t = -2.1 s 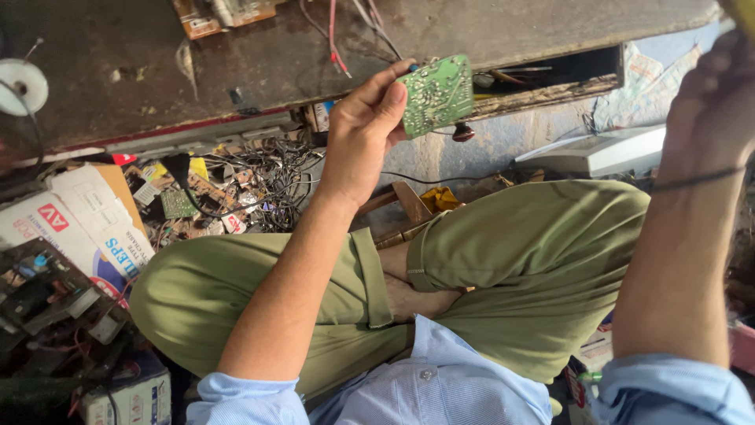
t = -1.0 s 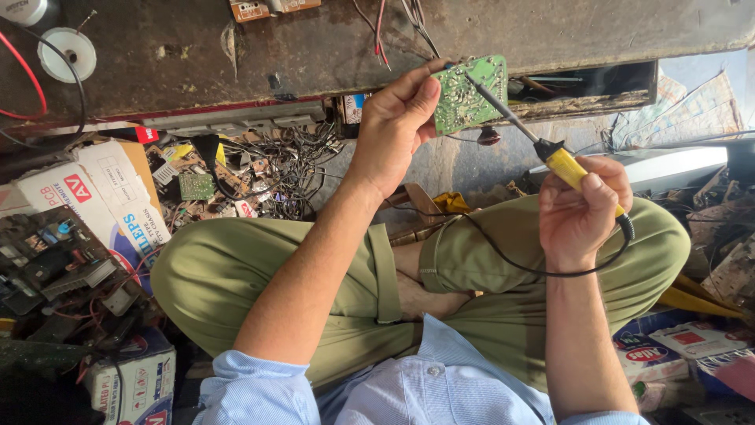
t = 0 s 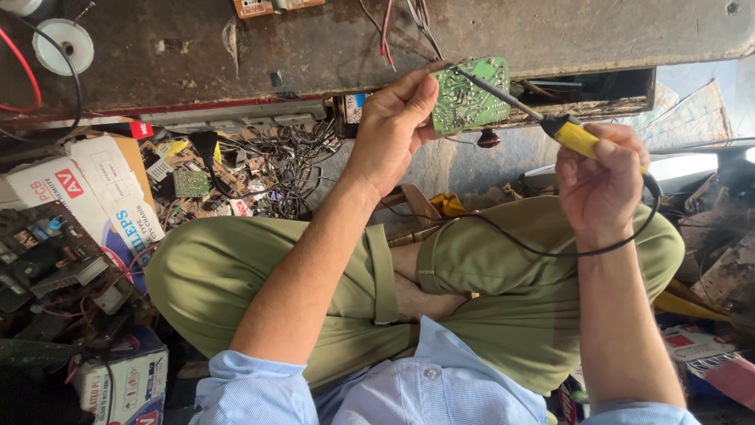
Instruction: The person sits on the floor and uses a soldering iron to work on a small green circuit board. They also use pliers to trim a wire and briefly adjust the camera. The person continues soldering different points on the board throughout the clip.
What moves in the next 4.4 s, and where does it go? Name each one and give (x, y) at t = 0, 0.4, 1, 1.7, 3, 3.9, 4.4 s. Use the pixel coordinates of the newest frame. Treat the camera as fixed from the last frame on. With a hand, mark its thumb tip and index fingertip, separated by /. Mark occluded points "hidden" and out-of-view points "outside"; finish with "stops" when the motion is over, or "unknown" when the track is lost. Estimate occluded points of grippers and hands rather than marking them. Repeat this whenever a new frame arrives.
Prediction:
yellow-handled soldering iron: (559, 129) (574, 144) (561, 168) (532, 162) (524, 188) (536, 162) (543, 154)
left hand: (429, 82)/(452, 73) (430, 81)/(452, 69) (445, 94)/(456, 67) (443, 92)/(458, 64) (446, 96)/(455, 66) (440, 90)/(457, 64) (440, 94)/(459, 70)
right hand: (609, 145)/(593, 138) (623, 166)/(606, 157) (606, 195)/(599, 184) (570, 186)/(559, 170) (540, 221)/(549, 210) (575, 188)/(565, 169) (580, 172)/(567, 158)

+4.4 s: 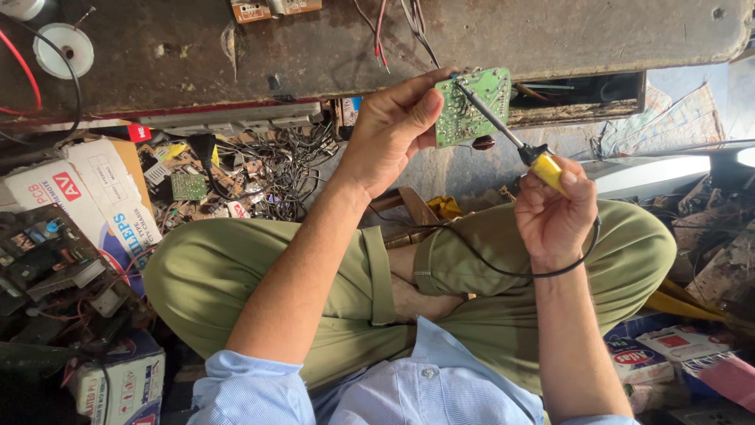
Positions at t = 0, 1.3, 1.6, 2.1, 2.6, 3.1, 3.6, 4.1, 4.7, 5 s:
small green circuit board: (473, 105) (464, 108) (470, 113) (467, 101) (464, 96) (467, 93) (466, 92) (468, 93) (469, 95) (459, 97)
yellow-handled soldering iron: (536, 157) (754, 36) (739, 44) (584, 173) (513, 186) (502, 177) (504, 187) (508, 187) (514, 197) (579, 182)
left hand: (434, 99)/(452, 75) (440, 106)/(451, 77) (450, 118)/(457, 91) (434, 112)/(440, 85) (418, 105)/(428, 78) (424, 104)/(431, 80) (424, 104)/(431, 77) (428, 105)/(435, 81) (430, 106)/(438, 78) (417, 81)/(437, 71)
right hand: (572, 175)/(558, 161) outside/(731, 52) outside (624, 210)/(616, 194) (550, 210)/(539, 198) (535, 197)/(522, 190) (537, 213)/(531, 202) (531, 220)/(534, 210) (532, 234)/(538, 223) (606, 240)/(609, 222)

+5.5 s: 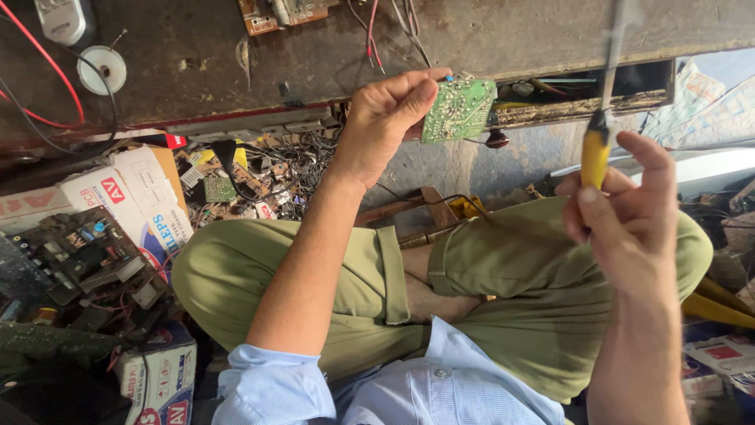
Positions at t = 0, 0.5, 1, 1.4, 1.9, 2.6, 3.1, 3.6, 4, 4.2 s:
yellow-handled soldering iron: (598, 132) (529, 163) (524, 159) (526, 159) (537, 161) (550, 173) (535, 172) (536, 173) (528, 173) (524, 172)
right hand: (592, 194)/(612, 156) (544, 186)/(553, 165) (544, 180)/(544, 161) (542, 178)/(542, 159) (554, 190)/(553, 164) (565, 203)/(576, 178) (549, 200)/(560, 178) (550, 199)/(560, 180) (542, 200)/(552, 180) (535, 199)/(546, 180)

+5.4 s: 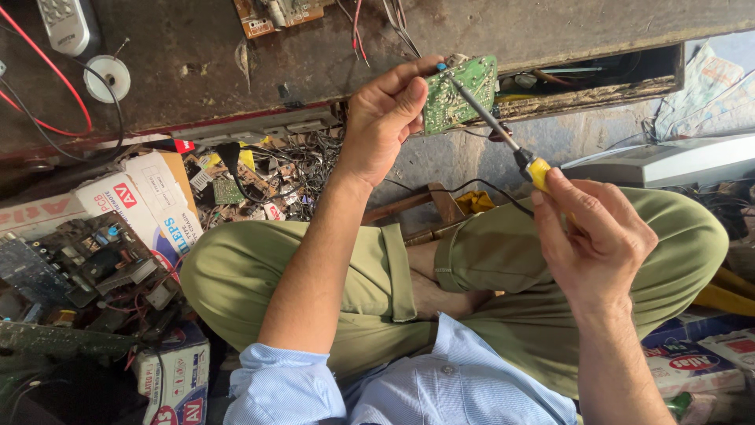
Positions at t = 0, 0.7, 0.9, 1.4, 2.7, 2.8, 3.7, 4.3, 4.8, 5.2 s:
yellow-handled soldering iron: (531, 165) (529, 166) (528, 166) (531, 166) hidden hidden hidden hidden (561, 132) (550, 135)
right hand: (542, 192)/(552, 175) (541, 193)/(552, 174) (540, 193)/(551, 175) (542, 193)/(553, 177) outside outside (747, 6)/outside (749, 30)/(754, 16) (581, 160)/(597, 147) (566, 164)/(580, 150)

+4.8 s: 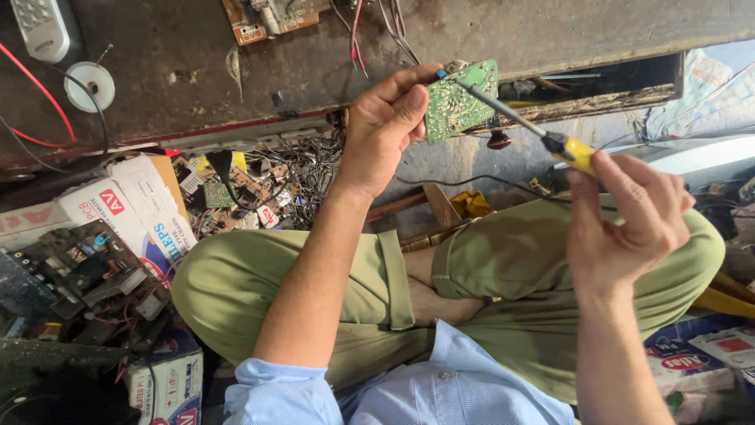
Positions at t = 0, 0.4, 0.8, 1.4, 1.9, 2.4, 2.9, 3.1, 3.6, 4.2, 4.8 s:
small green circuit board: (461, 102) (462, 102) (461, 101) (471, 102) (473, 102) (474, 103) (474, 103) (473, 103) (474, 100) (474, 93) (477, 94)
yellow-handled soldering iron: (563, 146) (552, 149) (558, 152) (592, 173) (541, 187) (542, 187) (538, 189) (538, 189) (547, 189) (543, 190) (536, 189)
left hand: (422, 94)/(439, 73) (425, 96)/(439, 75) (425, 97)/(438, 75) (431, 103)/(443, 83) (429, 106)/(442, 79) stops
right hand: (582, 174)/(599, 163) (568, 178)/(582, 166) (576, 183)/(584, 173) (592, 200)/(617, 177) (556, 216)/(572, 199) (555, 215)/(570, 201) (551, 219)/(567, 203) (551, 217)/(566, 203) (561, 221)/(578, 203) (555, 217)/(574, 202) (548, 218)/(567, 204)

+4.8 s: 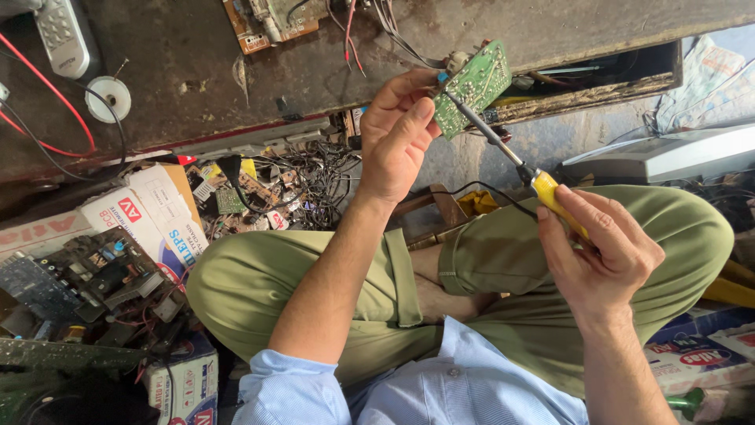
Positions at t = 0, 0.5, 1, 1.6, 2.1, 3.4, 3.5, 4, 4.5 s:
small green circuit board: (472, 89) (471, 88) (465, 78) (459, 93) (459, 92) (459, 93) (459, 93) (448, 92) (462, 93)
yellow-handled soldering iron: (534, 178) (531, 179) (576, 165) (539, 161) (524, 162) (533, 163) (549, 164) (566, 169) (588, 125)
left hand: (425, 105)/(430, 77) (424, 106)/(429, 78) (412, 90)/(426, 63) (417, 85)/(429, 70) (411, 89)/(426, 72) (410, 90)/(426, 73) (410, 89)/(427, 72) (406, 75)/(419, 61) (458, 141)/(437, 73)
right hand: (548, 207)/(565, 191) (546, 209)/(563, 194) (583, 195)/(604, 178) (558, 185)/(571, 169) (544, 185)/(550, 165) (555, 191)/(565, 175) (566, 187)/(580, 169) (579, 192)/(599, 176) (586, 154)/(609, 143)

